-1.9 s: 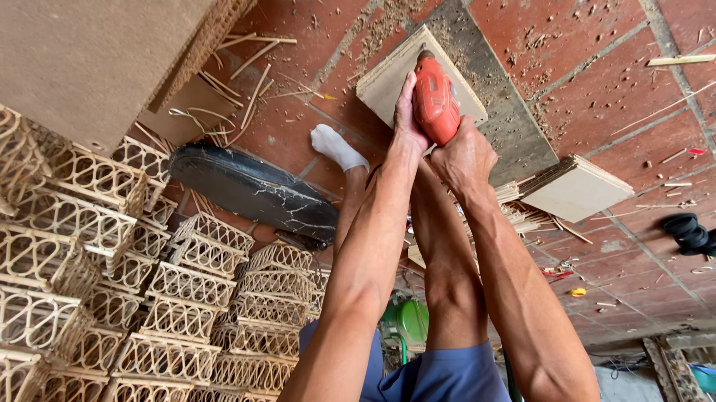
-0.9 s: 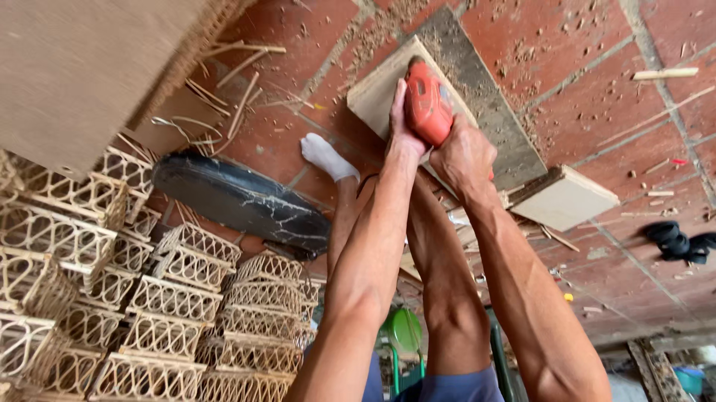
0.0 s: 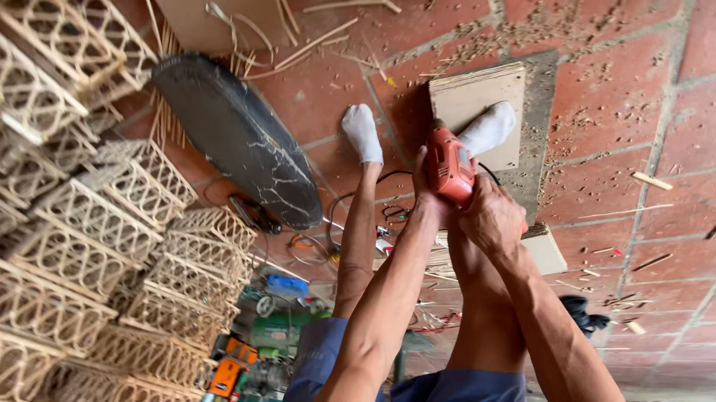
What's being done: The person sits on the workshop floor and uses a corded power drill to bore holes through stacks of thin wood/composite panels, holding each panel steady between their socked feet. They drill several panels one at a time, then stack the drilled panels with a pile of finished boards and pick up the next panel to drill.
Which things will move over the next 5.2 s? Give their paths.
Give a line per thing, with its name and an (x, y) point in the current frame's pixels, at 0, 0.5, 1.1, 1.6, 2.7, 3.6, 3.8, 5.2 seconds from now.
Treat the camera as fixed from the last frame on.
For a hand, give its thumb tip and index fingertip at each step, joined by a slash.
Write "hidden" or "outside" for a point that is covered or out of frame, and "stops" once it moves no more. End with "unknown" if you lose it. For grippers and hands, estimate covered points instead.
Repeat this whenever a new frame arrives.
red corded power drill: (450, 165) (451, 152) (447, 155) (446, 154) (446, 149) (442, 144) (442, 143) (457, 254)
left hand: (418, 134)/(456, 131) (403, 122)/(446, 116) (404, 121)/(449, 118) (402, 115)/(446, 112) (400, 103)/(442, 103) (401, 97)/(449, 96) (399, 97)/(447, 92) (466, 243)/(484, 242)
right hand: (467, 203)/(477, 187) (464, 191)/(473, 171) (450, 195)/(466, 175) (449, 190)/(464, 169) (447, 187)/(465, 168) (444, 179)/(463, 161) (445, 175)/(463, 159) (461, 294)/(472, 260)

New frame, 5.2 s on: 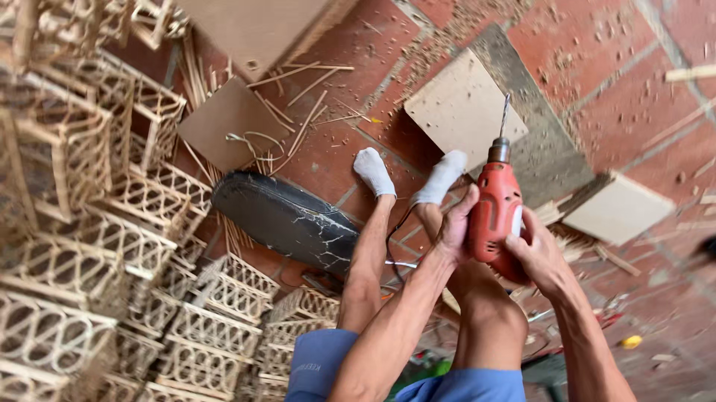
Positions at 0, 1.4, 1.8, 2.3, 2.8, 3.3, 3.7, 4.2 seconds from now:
red corded power drill: (496, 212) (487, 185) stops
stack of thin woven-faced panels: (464, 112) (446, 126) (441, 124) (470, 144) (495, 92) outside outside hidden
left hand: (471, 185)/(497, 178) (419, 100)/(415, 91) (415, 92)/(413, 83) (431, 99)/(441, 89) (435, 104)/(442, 86) (136, 5)/outside outside outside
right hand: (500, 240)/(505, 206) (463, 157)/(473, 154) (452, 151)/(456, 145) (491, 172)/(506, 166) (506, 108)/(517, 95) outside outside (586, 139)/(583, 136)

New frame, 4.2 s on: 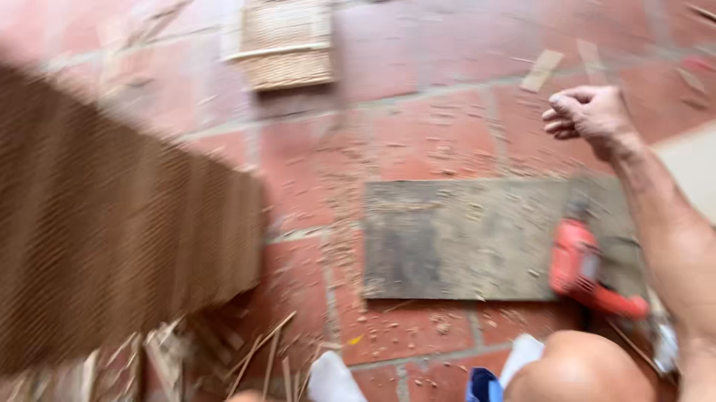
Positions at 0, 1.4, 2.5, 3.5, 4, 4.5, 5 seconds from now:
stack of thin woven-faced panels: (688, 168) outside (483, 234) (426, 233) (448, 233) (451, 229) (444, 228)
left hand: (71, 148)/(98, 168) outside/(670, 156) (426, 262)/(424, 226) (402, 276)/(358, 212) (384, 247)/(361, 211) (381, 240)/(358, 215) (379, 252)/(356, 220)
right hand: (559, 97)/(554, 103) outside (564, 280)/(575, 256) (483, 272)/(493, 202) (502, 244)/(520, 200) (507, 233)/(514, 198) (506, 206)/(505, 188)

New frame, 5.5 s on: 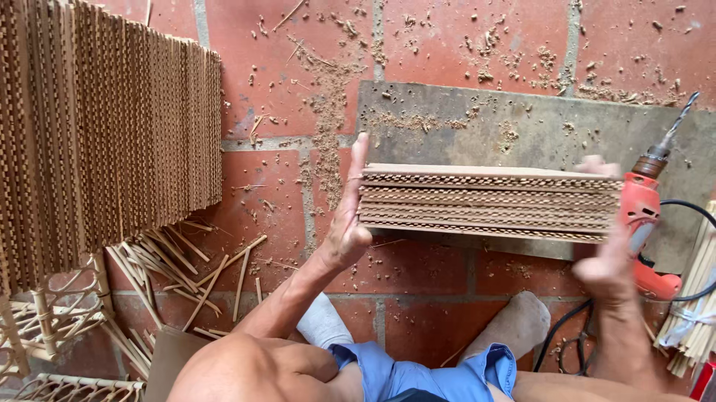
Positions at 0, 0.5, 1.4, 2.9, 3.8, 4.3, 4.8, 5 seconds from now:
red corded power drill: (639, 218) (639, 218) (639, 218) (639, 218) (639, 218) (639, 218) (639, 218) (635, 233)
stack of thin woven-faced panels: (489, 203) (485, 208) (483, 218) (446, 188) (437, 192) (434, 196) (431, 199) (428, 199)
left hand: (362, 238)/(357, 143) (387, 232)/(363, 162) (362, 210)/(368, 173) (366, 203)/(364, 195) (366, 209)/(363, 205) (368, 206)/(367, 198) (367, 198)/(347, 148) (387, 210)/(414, 177)
right hand: (571, 254)/(613, 165) (548, 215)/(550, 184) (538, 222)/(541, 194) (503, 222)/(503, 207) (503, 229)/(507, 216) (504, 226)/(514, 211) (625, 285)/(681, 251) (623, 287)/(670, 238)

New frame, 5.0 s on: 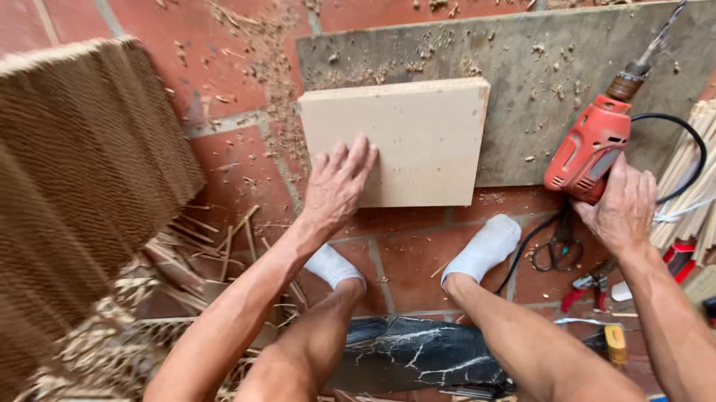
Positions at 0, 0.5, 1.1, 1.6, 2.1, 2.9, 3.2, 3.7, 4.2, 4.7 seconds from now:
red corded power drill: (591, 148) (581, 164) outside (429, 369) (421, 362) (419, 363) (421, 363) (433, 363) (428, 362) (416, 347)
stack of thin woven-faced panels: (394, 145) (396, 151) (359, 179) stops
left hand: (348, 179)/(365, 147) (364, 189)/(390, 151) (553, 368)/(493, 360) (514, 372)/(483, 353) (511, 361)/(482, 357) (522, 364)/(492, 362) (524, 363)/(492, 362) outside/(429, 307) outside/(429, 307) outside/(431, 300)
right hand: (573, 200)/(616, 156) (620, 208)/(643, 170) outside outside outside/(423, 397) outside/(417, 396) outside/(422, 401) outside/(469, 392) outside/(455, 392) (389, 394)/(419, 389)

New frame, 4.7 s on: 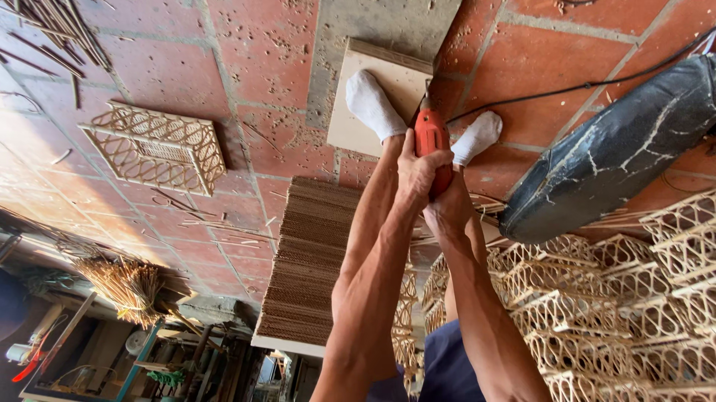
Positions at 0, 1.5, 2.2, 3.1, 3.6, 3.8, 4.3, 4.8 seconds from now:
red corded power drill: (433, 148) (429, 138) (431, 136) (429, 126) (418, 169) (388, 145) (354, 103) (354, 99)
left hand: (452, 152)/(409, 123) (443, 141)/(409, 118) (442, 133)/(411, 113) (437, 120)/(420, 102) (420, 178)/(400, 149) (385, 154)/(371, 129) (347, 105)/(343, 97) (344, 101)/(340, 95)
right hand: (412, 182)/(444, 165) (414, 172)/(444, 158) (421, 168)/(445, 155) (422, 161)/(445, 144) (423, 212)/(446, 182) (406, 188)/(418, 156) (370, 138)/(380, 111) (369, 139)/(382, 111)

